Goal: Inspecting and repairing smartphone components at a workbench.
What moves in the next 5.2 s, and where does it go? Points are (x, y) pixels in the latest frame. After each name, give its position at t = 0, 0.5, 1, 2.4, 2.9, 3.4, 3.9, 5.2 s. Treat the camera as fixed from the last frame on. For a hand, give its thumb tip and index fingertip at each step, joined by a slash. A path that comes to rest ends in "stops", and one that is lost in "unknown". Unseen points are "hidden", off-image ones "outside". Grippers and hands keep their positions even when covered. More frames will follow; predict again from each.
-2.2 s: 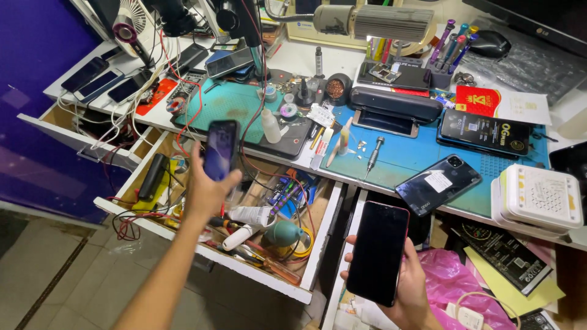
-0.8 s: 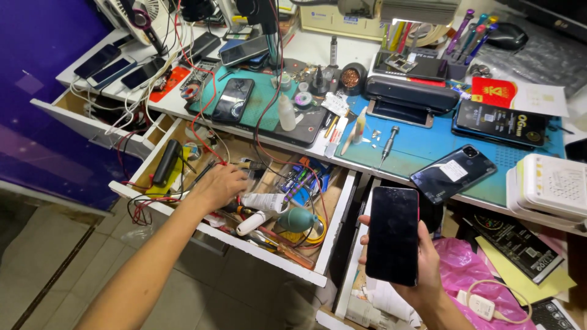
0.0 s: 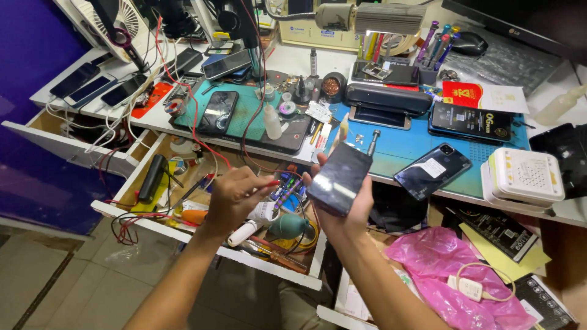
red-edged smartphone: (339, 178) (327, 192) (335, 189) (323, 170) (308, 163) (322, 189) stops
red charging cable: (209, 149) (226, 152) (229, 153) (214, 147) (205, 168) (216, 173) (221, 171) (223, 148)
left hand: (274, 187)/(275, 181) (299, 215)/(294, 221) (300, 210)/(289, 228) (283, 174)/(258, 138) (294, 201)/(289, 141) (294, 219)/(311, 166) (306, 219)/(314, 168) (281, 187)/(284, 184)
right hand: (368, 172)/(335, 153) (350, 194)/(326, 170) (361, 192)/(336, 166) (337, 185)/(307, 154) (326, 182)/(305, 166) (357, 198)/(331, 192) (355, 198)/(330, 193) (368, 202)/(345, 196)

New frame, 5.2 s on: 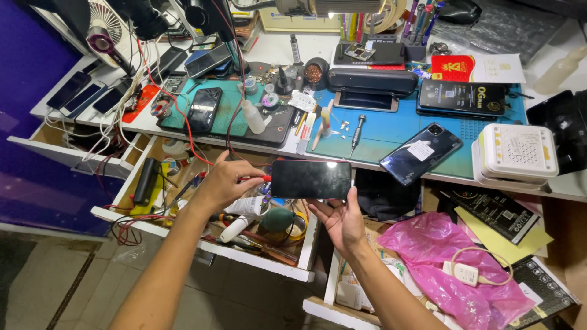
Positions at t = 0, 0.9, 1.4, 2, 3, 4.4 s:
red-edged smartphone: (311, 180) (310, 181) (310, 180) (296, 181) (225, 96) (226, 101)
red charging cable: (193, 149) (198, 144) (198, 144) (181, 171) (165, 148) (160, 156)
left hand: (263, 181)/(267, 177) (264, 180)/(267, 176) (267, 179)/(269, 171) (283, 211)/(291, 158) (234, 110)/(221, 108) (241, 116)/(225, 108)
right hand: (354, 189)/(332, 185) (352, 191)/(325, 185) (353, 190)/(327, 183) (343, 192)/(313, 182) (337, 191)/(307, 189) (338, 192)/(308, 189)

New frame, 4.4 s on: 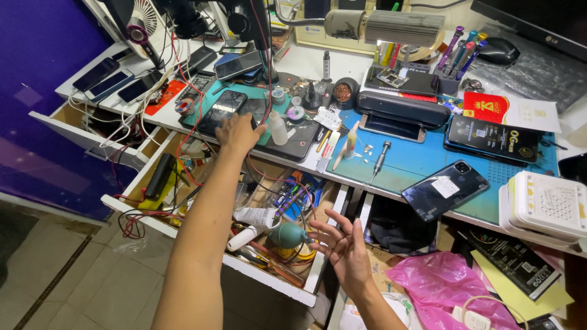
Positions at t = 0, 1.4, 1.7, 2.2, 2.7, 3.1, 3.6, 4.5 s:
black smartphone with glossy screen: (222, 111) (254, 111) (253, 111) (237, 109) (225, 104) (226, 104) (227, 115) (227, 115)
red-edged smartphone: (253, 110) hidden hidden hidden hidden hidden (237, 121) (237, 121)
red charging cable: (180, 156) (181, 150) (181, 149) (172, 152) (171, 149) (175, 145) (220, 189) (220, 189)
dark blue phone with white label: (445, 190) (445, 190) (445, 190) (445, 190) (445, 190) (445, 190) (445, 190) (469, 187)
left hand: (266, 126)/(250, 116) (261, 129)/(239, 109) (263, 132)/(238, 107) (243, 125)/(225, 110) (236, 122)/(210, 104) (234, 123)/(214, 106) (205, 92)/(212, 81) (448, 219)/(450, 158)
right hand: (358, 220)/(326, 212) (359, 222)/(328, 215) (361, 221)/(329, 214) (361, 220)/(331, 214) (360, 220)/(327, 214) (359, 219)/(326, 214) (385, 215)/(365, 226) (463, 234)/(445, 229)

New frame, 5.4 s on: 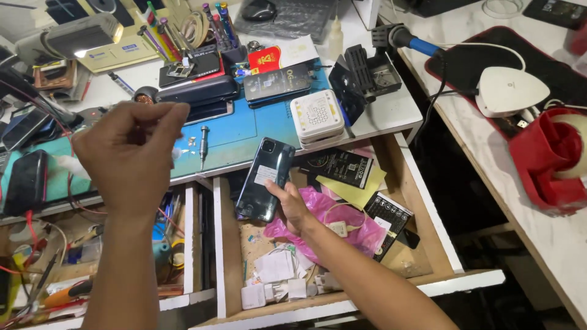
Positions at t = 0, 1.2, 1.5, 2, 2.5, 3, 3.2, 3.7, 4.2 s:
dark blue phone with white label: (265, 180) (248, 190) (254, 189) (255, 192) (259, 190) (254, 191) (268, 189) stops
red tape dispenser: (553, 160) (545, 154) (540, 147) (548, 154) (521, 178) hidden hidden hidden hidden
left hand: (181, 104)/(175, 112) (550, 179)/(541, 177) (570, 185)/(564, 186) (566, 203)/(556, 204) (529, 234)/(536, 220) (201, 210)/(215, 194) (226, 217)/(232, 195) (250, 219)/(242, 194) (252, 221)/(239, 198)
right hand: (265, 182)/(264, 182) (262, 192)/(262, 200) (252, 184)/(251, 194) (253, 191)/(252, 199) (259, 195)/(254, 190) (258, 202)/(245, 190) (269, 194)/(263, 183) (259, 191)/(258, 188) (254, 196)/(259, 190)

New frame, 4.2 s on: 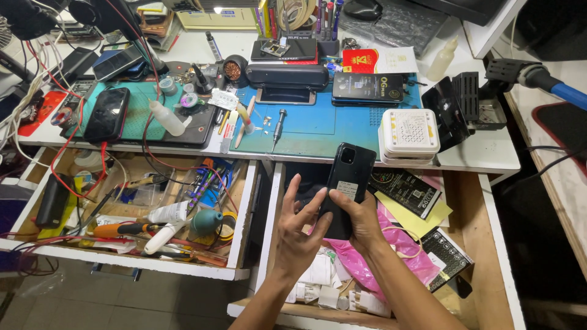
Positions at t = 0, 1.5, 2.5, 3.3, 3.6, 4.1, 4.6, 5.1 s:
left hand: (328, 217)/(325, 191) (327, 187)/(327, 183) (326, 187)/(323, 184) (321, 175)/(319, 178) (335, 190)/(331, 186) (336, 188)/(331, 186) (334, 184)/(331, 182) (332, 190)/(330, 193)
right hand: (332, 193)/(335, 187) (363, 177)/(340, 175) (330, 189)/(335, 183) (335, 185)/(338, 179) (335, 187)/(340, 182) (336, 185)/(343, 184) (339, 183)/(344, 183) (336, 185)/(339, 185)

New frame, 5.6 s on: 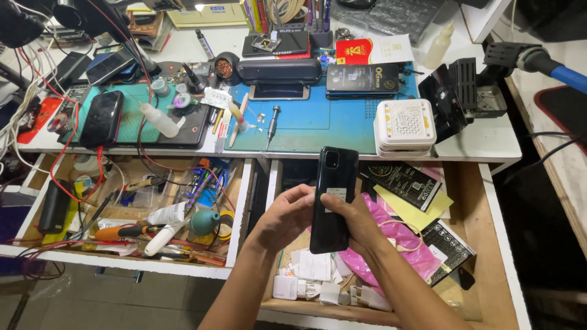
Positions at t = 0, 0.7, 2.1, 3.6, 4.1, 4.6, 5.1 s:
dark blue phone with white label: (334, 199) (338, 186) (306, 188) (301, 187) (298, 185) stops
left hand: (314, 199)/(317, 200) (310, 198)/(302, 175) (308, 207)/(314, 189) (307, 206)/(301, 184) (304, 202)/(304, 185) (307, 201)/(298, 181) (305, 203)/(296, 180)
right hand: (316, 189)/(326, 188) (339, 176)/(338, 175) (327, 188)/(328, 161) (315, 195)/(321, 168) (306, 203)/(319, 170) (305, 205)/(320, 169) (308, 205)/(316, 172)

